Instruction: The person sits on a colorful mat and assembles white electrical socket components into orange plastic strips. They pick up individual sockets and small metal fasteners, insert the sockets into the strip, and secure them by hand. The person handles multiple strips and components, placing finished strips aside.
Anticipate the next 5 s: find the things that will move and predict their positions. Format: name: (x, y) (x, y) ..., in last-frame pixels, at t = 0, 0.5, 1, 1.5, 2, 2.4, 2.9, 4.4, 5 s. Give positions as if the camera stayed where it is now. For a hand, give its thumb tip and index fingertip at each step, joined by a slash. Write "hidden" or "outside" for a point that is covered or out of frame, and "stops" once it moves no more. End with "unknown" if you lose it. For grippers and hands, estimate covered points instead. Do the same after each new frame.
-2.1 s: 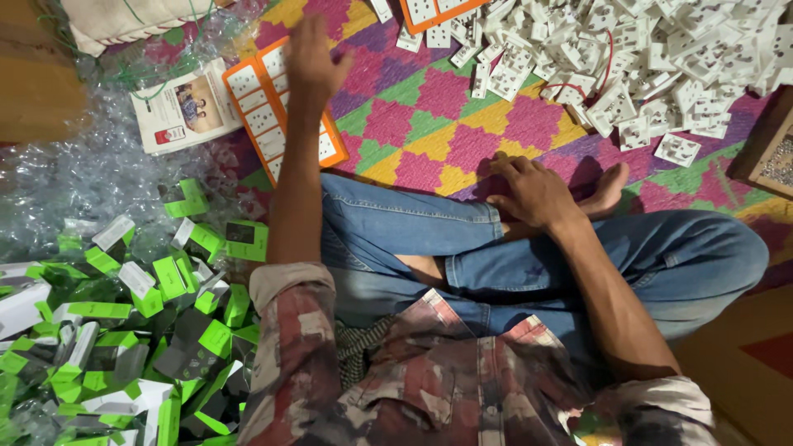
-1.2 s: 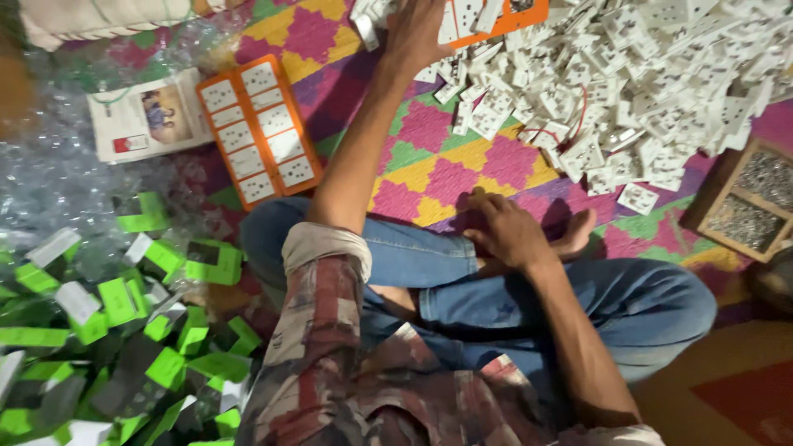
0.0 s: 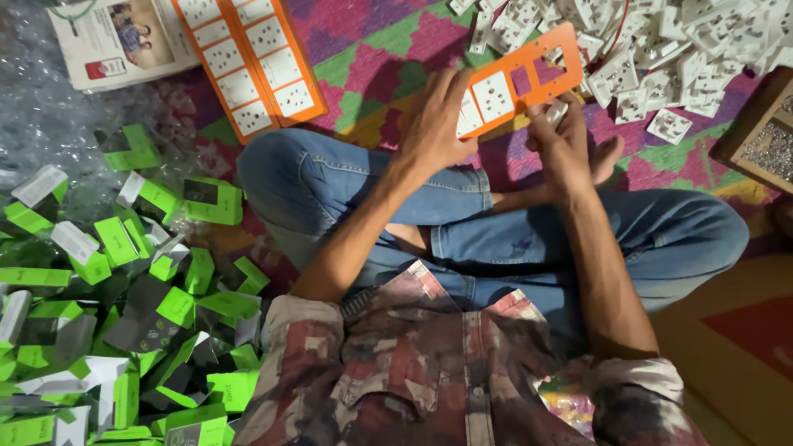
orange socket strip with square cutout: (496, 95) (490, 100) (506, 110) (516, 114) (522, 117) (521, 131) (543, 116) (510, 127) (512, 125)
narrow white switch module: (556, 111) (552, 100) (535, 98) (536, 96) (542, 101) (549, 109) (576, 100) (531, 115) (526, 118)
left hand: (472, 138)/(469, 70) (464, 131)/(470, 73) (480, 146)/(486, 84) (494, 155)/(487, 90) (503, 167)/(494, 97) (448, 79)/(493, 82) (484, 163)/(497, 97) (515, 136)/(502, 93) (501, 165)/(508, 92)
right hand: (537, 112)/(547, 92) (539, 111)/(564, 79) (527, 108)/(552, 89) (532, 113)/(553, 108) (543, 111)/(606, 81) (556, 109)/(591, 81) (580, 104)/(632, 84) (537, 121)/(559, 118) (527, 129)/(556, 124)

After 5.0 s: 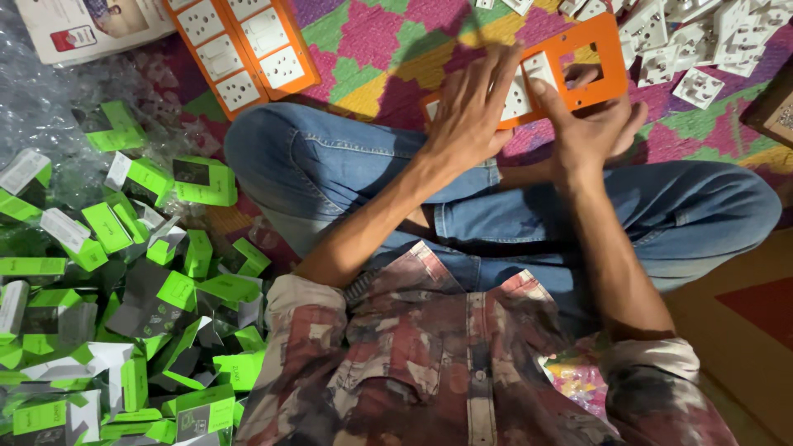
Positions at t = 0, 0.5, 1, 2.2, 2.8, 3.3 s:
orange socket strip with square cutout: (523, 85) (539, 88) (477, 54) (485, 64) (512, 80) (515, 83)
narrow white switch module: (539, 77) (554, 74) (479, 5) (496, 13) (544, 74) (543, 67)
left hand: (510, 130)/(519, 48) (532, 128)/(533, 61) (446, 39)/(505, 43) (452, 46)/(514, 36) (506, 118)/(540, 38) (518, 129)/(522, 32)
right hand: (540, 90)/(573, 82) (548, 96)/(589, 57) (600, 71)/(601, 64) (555, 82)/(560, 79) (668, 46)/(662, 51) outside

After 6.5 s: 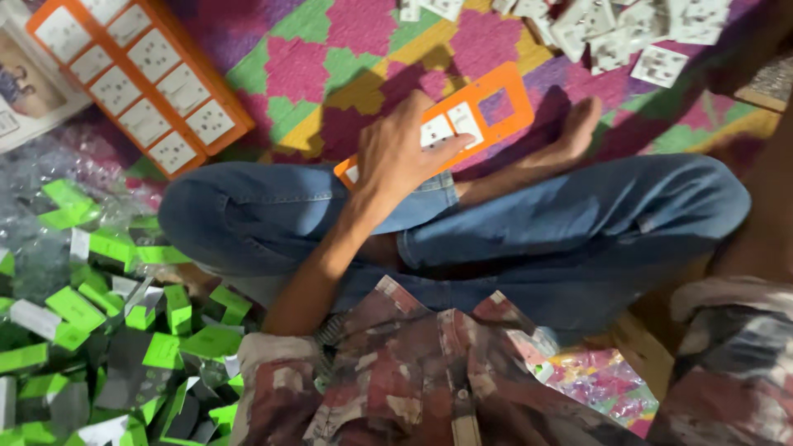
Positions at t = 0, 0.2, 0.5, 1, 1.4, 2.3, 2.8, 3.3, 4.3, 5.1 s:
orange socket strip with square cutout: (436, 129) (439, 135) (439, 138) (426, 143) (427, 141) (425, 145) (423, 143) (425, 139) (423, 146) (409, 120)
narrow white switch module: (466, 125) (471, 128) (471, 131) (458, 132) (454, 132) (451, 130) (449, 126) (453, 123) (450, 136) (441, 109)
left hand: (467, 139)/(426, 114) (471, 143)/(432, 116) (471, 147)/(434, 116) (463, 146)/(420, 106) (457, 148)/(419, 103) (438, 145)/(422, 105) (435, 143)/(419, 105) (442, 139)/(420, 100) (451, 154)/(421, 108) (445, 122)/(405, 86)

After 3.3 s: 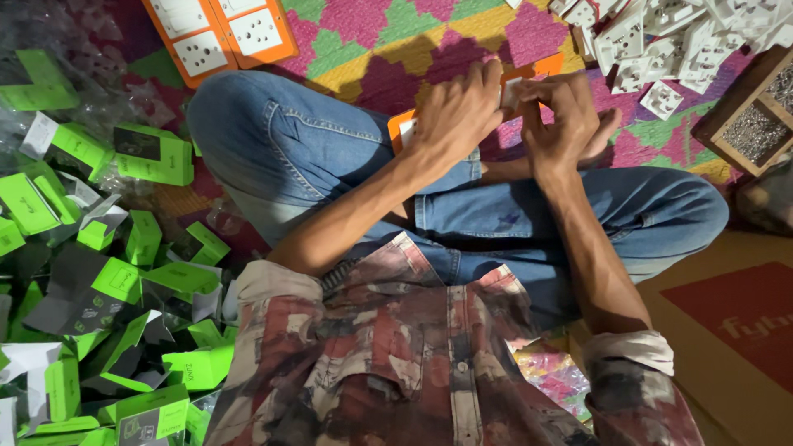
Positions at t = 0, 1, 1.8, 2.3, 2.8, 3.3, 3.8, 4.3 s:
orange socket strip with square cutout: (478, 105) (481, 108) (470, 80) (470, 61) (456, 62) (490, 62) (490, 76) (477, 97)
narrow white switch module: (512, 94) (511, 104) (506, 76) (499, 41) (504, 44) (511, 48) (524, 71) (512, 90)
left hand: (495, 110)/(486, 62) (506, 124)/(491, 68) (508, 90)/(475, 44) (502, 56)/(460, 34) (480, 31)/(444, 17) (513, 65)/(475, 29) (524, 87)/(493, 46) (508, 107)/(492, 46)
right hand: (531, 95)/(531, 92) (515, 89)/(532, 72) (567, 52)/(573, 48) (563, 69)/(568, 59) (530, 88)/(523, 80) (507, 100)/(503, 90) (524, 87)/(533, 73) (563, 94)/(567, 88)

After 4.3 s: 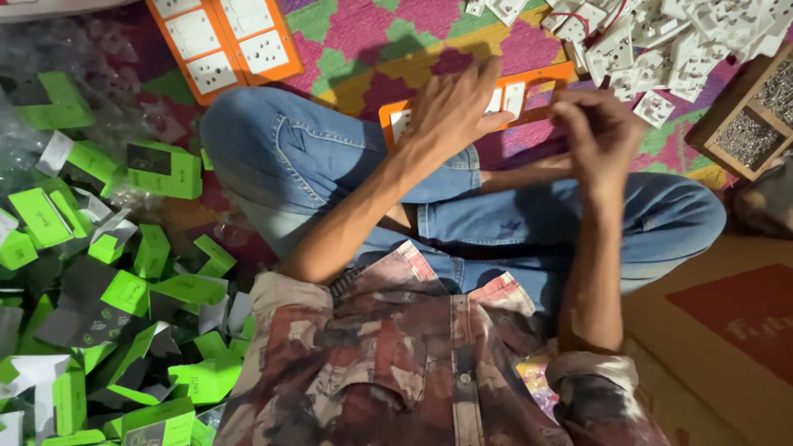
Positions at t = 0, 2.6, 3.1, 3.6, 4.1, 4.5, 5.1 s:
orange socket strip with square cutout: (480, 108) (468, 51) (497, 88) (504, 96) stops
narrow white switch module: (513, 100) (478, 15) (511, 57) (517, 69) (522, 71) (526, 69) (529, 68)
left hand: (510, 116)/(492, 60) (443, 19)/(487, 29) (473, 57)/(524, 75) (485, 73)/(524, 84) (494, 75)/(527, 77) (500, 79)/(523, 73) (507, 76)/(527, 72)
right hand: (562, 103)/(565, 97) (767, 118)/(782, 107) unknown

